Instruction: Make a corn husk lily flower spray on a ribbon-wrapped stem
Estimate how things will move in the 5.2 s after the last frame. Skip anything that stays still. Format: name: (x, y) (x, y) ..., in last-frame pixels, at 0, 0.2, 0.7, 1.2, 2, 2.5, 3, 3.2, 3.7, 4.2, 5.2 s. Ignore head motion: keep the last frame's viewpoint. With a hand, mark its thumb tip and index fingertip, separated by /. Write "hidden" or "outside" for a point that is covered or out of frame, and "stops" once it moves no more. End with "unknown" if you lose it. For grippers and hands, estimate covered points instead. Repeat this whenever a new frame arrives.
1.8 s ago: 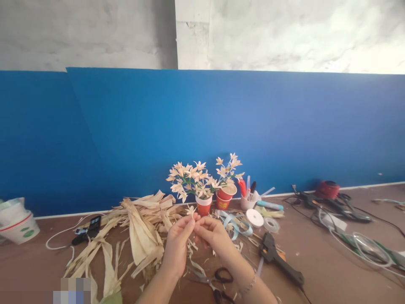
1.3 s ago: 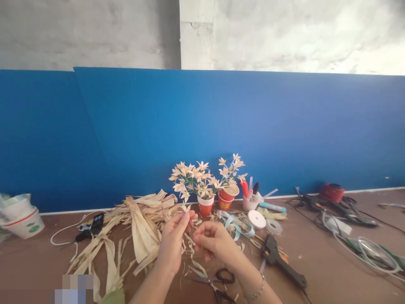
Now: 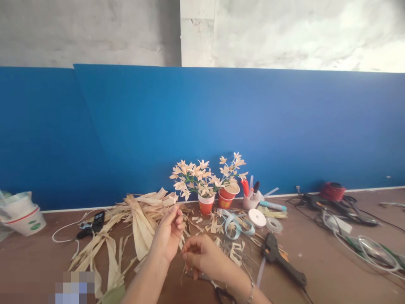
corn husk lily on a thin wire stem: (175, 201) (174, 200) (182, 203) (205, 216) (206, 215) (202, 211) (203, 214) (204, 216) (198, 220) (198, 224) (200, 230)
black hot glue gun: (278, 256) (278, 256) (278, 256) (278, 256) (278, 256) (278, 256) (278, 256) (278, 256) (276, 254) (267, 241) (224, 252)
left hand: (178, 209)/(177, 208) (176, 207)/(176, 207) (183, 210)/(181, 214) (202, 226)/(204, 224) (207, 228)/(204, 234) (201, 222)/(199, 227) (202, 223)/(201, 219) (202, 228)/(202, 224) (200, 227)/(198, 231) (200, 229)/(199, 235) (201, 235)/(202, 243)
right hand: (181, 259)/(183, 258) (181, 253)/(179, 255) (189, 229)/(187, 229) (200, 221)/(198, 225) (201, 219)/(203, 228) (199, 225)/(196, 222) (231, 215)/(228, 216) (241, 219)/(237, 222) (290, 268)/(279, 256) (256, 243)/(254, 241) (220, 251)/(216, 251)

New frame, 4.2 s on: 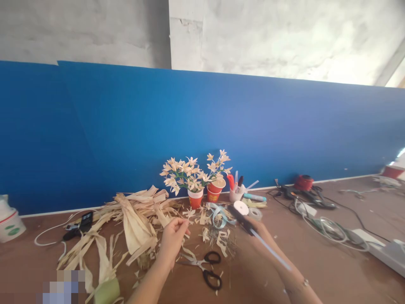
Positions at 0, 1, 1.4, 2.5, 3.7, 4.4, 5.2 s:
black hot glue gun: (244, 222) (209, 234) stops
left hand: (189, 220)/(189, 226) (191, 226)/(191, 233) stops
right hand: (239, 229)/(238, 228) (208, 238)/(205, 239) (208, 238)/(205, 241) (210, 240)/(207, 244) stops

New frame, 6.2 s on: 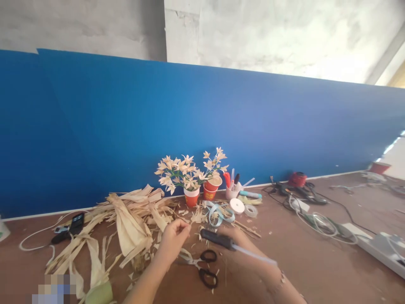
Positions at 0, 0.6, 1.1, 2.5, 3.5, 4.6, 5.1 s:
corn husk lily on a thin wire stem: (190, 223) (191, 221) (191, 217) (188, 212) (188, 214) (189, 215) (189, 217)
black hot glue gun: (230, 233) (250, 232) (254, 237) stops
light blue ribbon: (218, 213) (218, 213) (214, 204) (214, 209) stops
left hand: (190, 226)/(189, 233) (191, 225)/(188, 232) (192, 222)/(189, 229) (189, 220)/(190, 222) (186, 223)/(187, 228) (182, 223)/(185, 228) (182, 224)/(185, 228)

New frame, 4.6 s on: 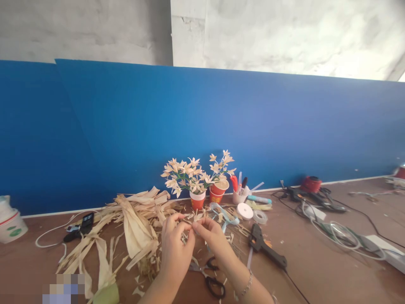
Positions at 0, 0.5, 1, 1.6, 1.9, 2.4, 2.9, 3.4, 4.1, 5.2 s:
light blue ribbon: (222, 215) (221, 215) (221, 215) (221, 215) (221, 215) (219, 215) (198, 228) (200, 239) (202, 237) (204, 248)
left hand: (188, 228)/(191, 233) (188, 228)/(191, 233) (192, 231)/(196, 233) (197, 236)/(194, 222) (194, 226)/(194, 227) (195, 222)/(194, 221) (191, 222)/(194, 228) (191, 229)/(196, 234) (190, 232)/(196, 236) (196, 240)/(198, 242)
right hand: (193, 222)/(196, 228) (196, 226)/(194, 231) (198, 224)/(200, 232) (198, 224)/(200, 232) (196, 224)/(196, 232) (194, 224)/(196, 229) (205, 231)/(199, 217) (205, 231)/(198, 227) (208, 230)/(203, 232) (204, 235)/(202, 240)

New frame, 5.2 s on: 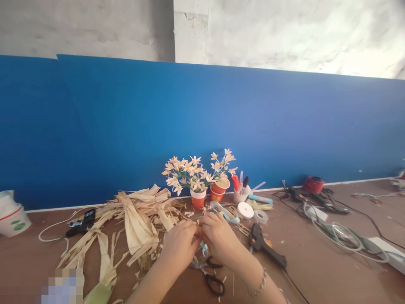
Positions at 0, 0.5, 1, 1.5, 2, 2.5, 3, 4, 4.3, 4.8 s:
corn husk lily on a thin wire stem: (200, 222) (202, 221) (202, 221) (202, 221) (205, 222) (194, 219) (192, 209) (198, 223) (199, 222) (196, 223)
light blue ribbon: (204, 246) (203, 249) (201, 246) (203, 246) (208, 237) (207, 233) (208, 229) stops
left hand: (196, 238)/(198, 240) (196, 238)/(199, 242) (195, 235)/(198, 243) (195, 238)/(199, 244) (193, 230)/(198, 228) (209, 234)/(208, 224) (200, 232)/(202, 220) (203, 225)/(201, 230) (203, 227)/(204, 229) (203, 226)/(202, 233)
right hand: (204, 233)/(202, 238) (210, 244)/(204, 244) (207, 239)/(203, 240) (208, 238)/(204, 241) (213, 226)/(210, 230) (209, 229)/(208, 237) (212, 226)/(211, 234) (206, 226)/(204, 232) (206, 230)/(205, 237) (206, 235)/(204, 234)

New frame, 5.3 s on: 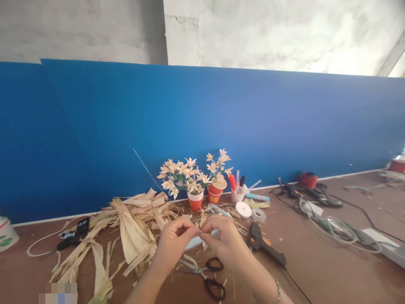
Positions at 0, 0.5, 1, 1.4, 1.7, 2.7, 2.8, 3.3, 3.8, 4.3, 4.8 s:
light blue ribbon: (197, 241) (200, 239) (206, 239) (197, 243) (198, 243) (203, 240) (203, 240) (198, 239) stops
right hand: (203, 234)/(203, 240) (199, 242)/(202, 247) (202, 246)/(199, 245) (205, 236)/(204, 242) (207, 231)/(205, 237) (205, 241)/(201, 244) (206, 240)/(201, 240) (204, 231)/(201, 238) (203, 234)/(201, 243) (203, 232)/(201, 239) (203, 229)/(199, 238)

